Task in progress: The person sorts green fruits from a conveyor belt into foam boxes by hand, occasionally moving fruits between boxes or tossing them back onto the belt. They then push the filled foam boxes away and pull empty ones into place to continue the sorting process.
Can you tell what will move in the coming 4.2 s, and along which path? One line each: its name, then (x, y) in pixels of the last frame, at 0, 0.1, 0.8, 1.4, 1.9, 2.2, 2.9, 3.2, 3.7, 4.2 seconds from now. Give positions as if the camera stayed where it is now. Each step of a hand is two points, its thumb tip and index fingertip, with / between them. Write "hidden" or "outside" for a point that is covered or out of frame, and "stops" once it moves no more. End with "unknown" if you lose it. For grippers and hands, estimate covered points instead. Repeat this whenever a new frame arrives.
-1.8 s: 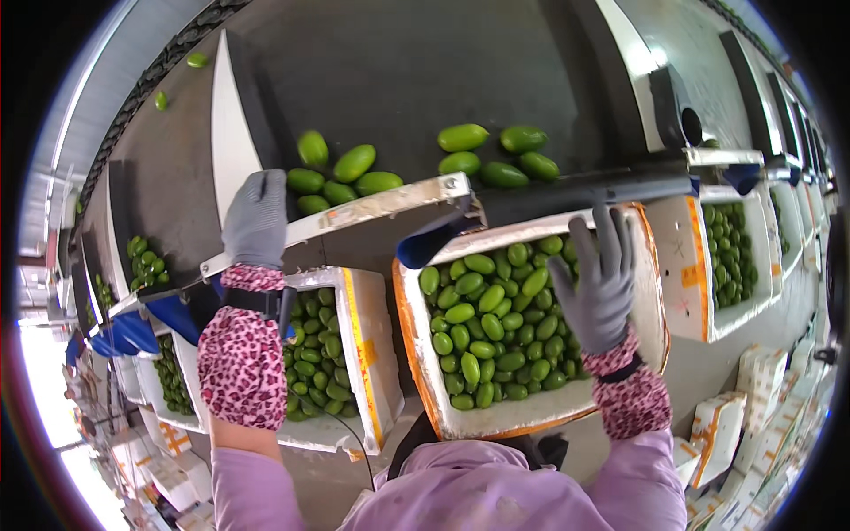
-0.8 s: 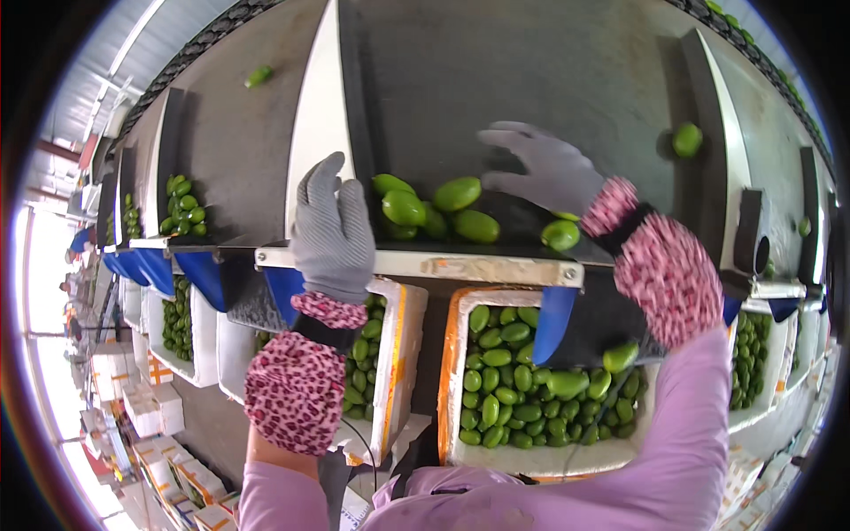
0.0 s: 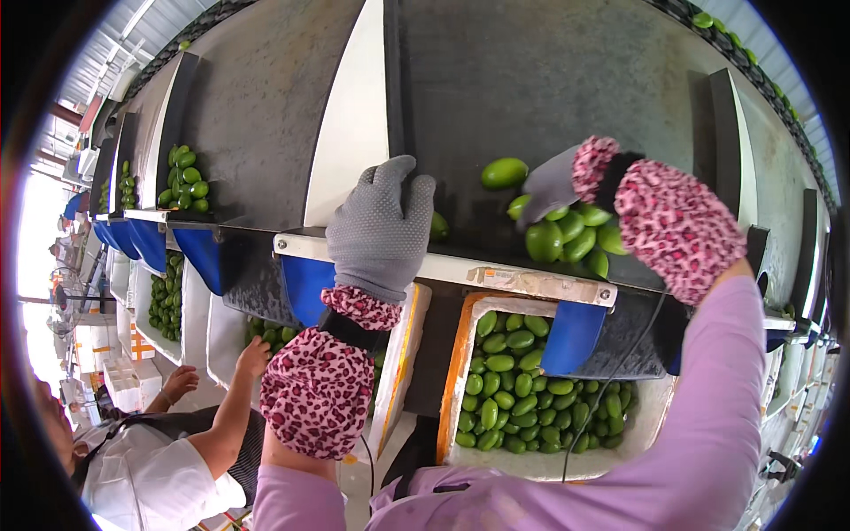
black hinged chute flap with blue sides: (622, 339) (622, 339) (622, 339) (622, 339) (622, 339) (608, 329) (646, 304) stops
small bunch of green oval fruits: (564, 228) (582, 229) (591, 257) hidden hidden hidden hidden hidden hidden hidden
left hand: (421, 181)/(404, 165) (422, 182)/(404, 165) (424, 178)/(411, 169) (420, 184)/(408, 179) (406, 162)/(388, 154) (395, 152)/(381, 143) (400, 144)/(377, 132) (404, 152)/(384, 143) (388, 149)/(383, 142) (386, 149)/(374, 148)
right hand: (526, 229)/(545, 206) (547, 218)/(556, 193) (525, 251)/(522, 235) (453, 237)/(447, 226) (593, 299)/(597, 287) (640, 376)/(640, 363) (728, 340)/(718, 314) (619, 386)/(631, 379) (491, 411)/(510, 393) (535, 377)/(556, 372)

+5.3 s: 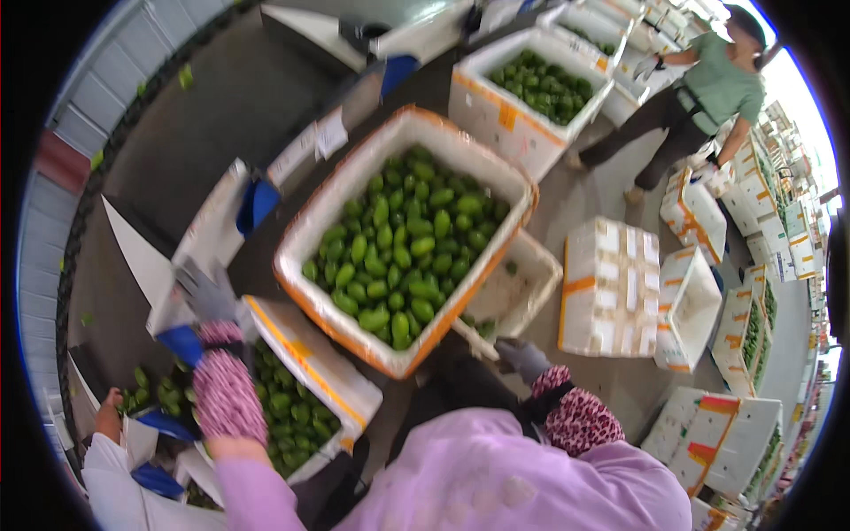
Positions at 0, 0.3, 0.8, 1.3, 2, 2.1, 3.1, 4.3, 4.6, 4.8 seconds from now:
left hand: (231, 265)/(210, 254) (422, 348)/(400, 328) (426, 354)/(406, 336) (432, 368)/(413, 348) (432, 464)/(429, 459) (437, 472)/(437, 468) (451, 402)/(446, 400) (480, 229)/(486, 220) (419, 237)/(419, 222) (404, 277)/(389, 257)
right hand: (500, 346)/(500, 346) (470, 320)/(474, 308) (454, 324)/(439, 303) (457, 311)/(456, 296) (469, 317)/(457, 277) (493, 324)/(486, 289) (573, 337)/(572, 332) (531, 216)/(564, 198) stops

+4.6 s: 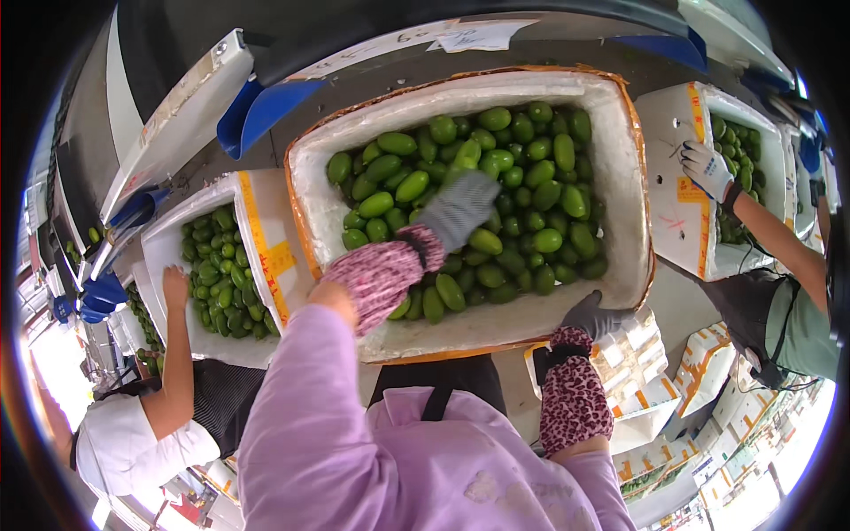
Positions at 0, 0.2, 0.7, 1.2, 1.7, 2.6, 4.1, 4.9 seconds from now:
left hand: (485, 217)/(500, 199) (433, 257)/(433, 221) (549, 227)/(566, 216) (449, 282)/(463, 248) (400, 292)/(392, 280) (357, 257)/(331, 218) (354, 296)/(334, 289) (368, 280)/(348, 272)
right hand: (602, 291)/(641, 314) (600, 293)/(639, 314) (596, 297)/(634, 317) (594, 296)/(632, 317) (596, 293)/(634, 316) (599, 288)/(634, 312) (588, 268)/(622, 289) (528, 432)/(531, 430)

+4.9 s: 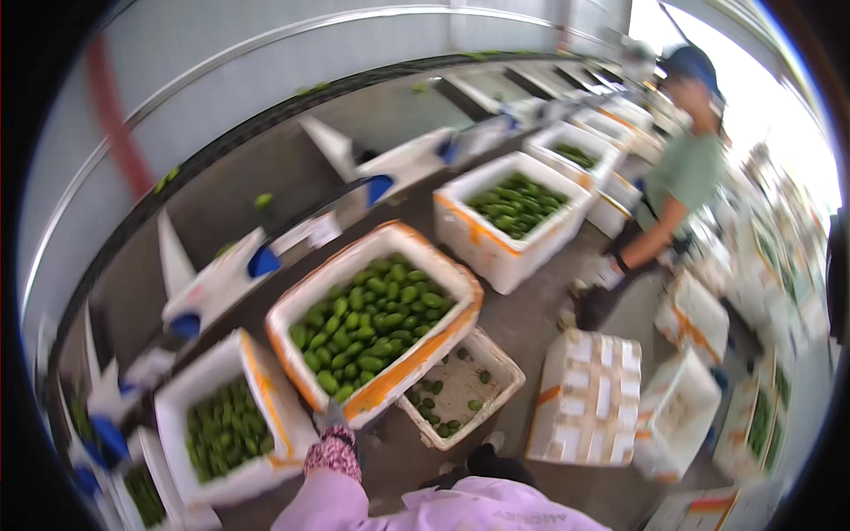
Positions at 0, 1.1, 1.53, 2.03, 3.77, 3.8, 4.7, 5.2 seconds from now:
pair of large green fruits: hidden hidden hidden hidden (245, 246) (245, 246) (255, 242) (249, 209)
left hand: (332, 398)/(320, 408) (410, 512)/(410, 512) outside outside (265, 349)/(260, 361) (265, 350)/(260, 362) (273, 342)/(267, 349) (266, 347)/(263, 357)
right hand: (566, 489)/(572, 490) (508, 375)/(509, 369) (464, 408)/(457, 403) (396, 417)/(398, 412) (298, 226)/(287, 203) (285, 226)/(273, 205) (248, 241)/(244, 237) (227, 198)/(233, 197)

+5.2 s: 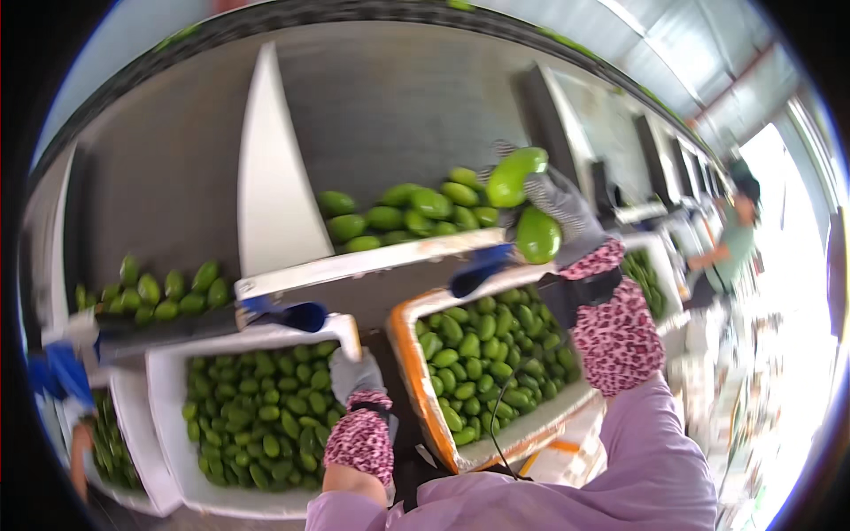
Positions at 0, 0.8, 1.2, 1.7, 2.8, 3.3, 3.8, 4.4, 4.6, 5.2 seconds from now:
black hinged chute flap with blue sides: (545, 255) (545, 255) (545, 255) (550, 268) (538, 280) stops
pair of large green fruits: (526, 204) (538, 435) hidden hidden hidden hidden hidden hidden hidden hidden
large bunch of green oval fruits: (405, 216) (405, 216) (405, 216) (405, 216) (405, 216) (405, 216) (389, 248) (427, 236) (472, 226) hidden
left hand: (367, 348)/(351, 354) (348, 337)/(323, 344) (362, 342)/(344, 347) (360, 347)/(343, 359) (361, 347)/(346, 363) (362, 349)/(347, 361) stops
right hand: (536, 178)/(505, 156) (563, 448)/(546, 456) (573, 366)/(578, 358) (549, 298)/(545, 272) (483, 229)/(489, 228) (382, 210)/(368, 184) (338, 247)/(371, 239) (399, 253)/(385, 252) (433, 239)/(425, 242) (536, 246)/(522, 244)

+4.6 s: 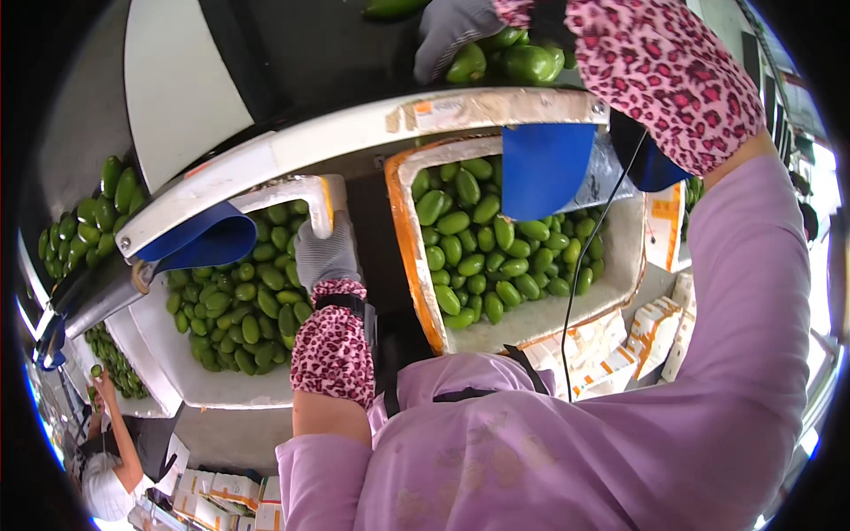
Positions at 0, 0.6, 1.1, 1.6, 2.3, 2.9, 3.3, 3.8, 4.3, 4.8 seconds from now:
black hinged chute flap with blue sides: (600, 170) (600, 170) (600, 170) (600, 170) (630, 150) (606, 112) stops
green oval fruit: (392, 5) (392, 5) (549, 67) (642, 184) hidden hidden hidden hidden hidden hidden
plump light green fruit: hidden hidden hidden hidden hidden hidden (597, 232) (577, 258) (578, 245) hidden
left hand: (338, 216)/(317, 225) (334, 215)/(316, 226) (328, 212)/(307, 224) (325, 211)/(303, 216) (316, 210)/(293, 213) (310, 215)/(289, 219) (310, 215)/(285, 221) (315, 211)/(286, 219) (314, 211)/(292, 215) (316, 210)/(294, 216)
right hand: (429, 82)/(419, 80) (603, 114)/(582, 102) (413, 53)/(404, 53) (547, 234)/(532, 219) (612, 198)/(607, 157) (565, 178)/(610, 148) (589, 226)/(605, 224) (570, 269)/(582, 245) (568, 250)/(580, 242) (542, 279)/(557, 249)

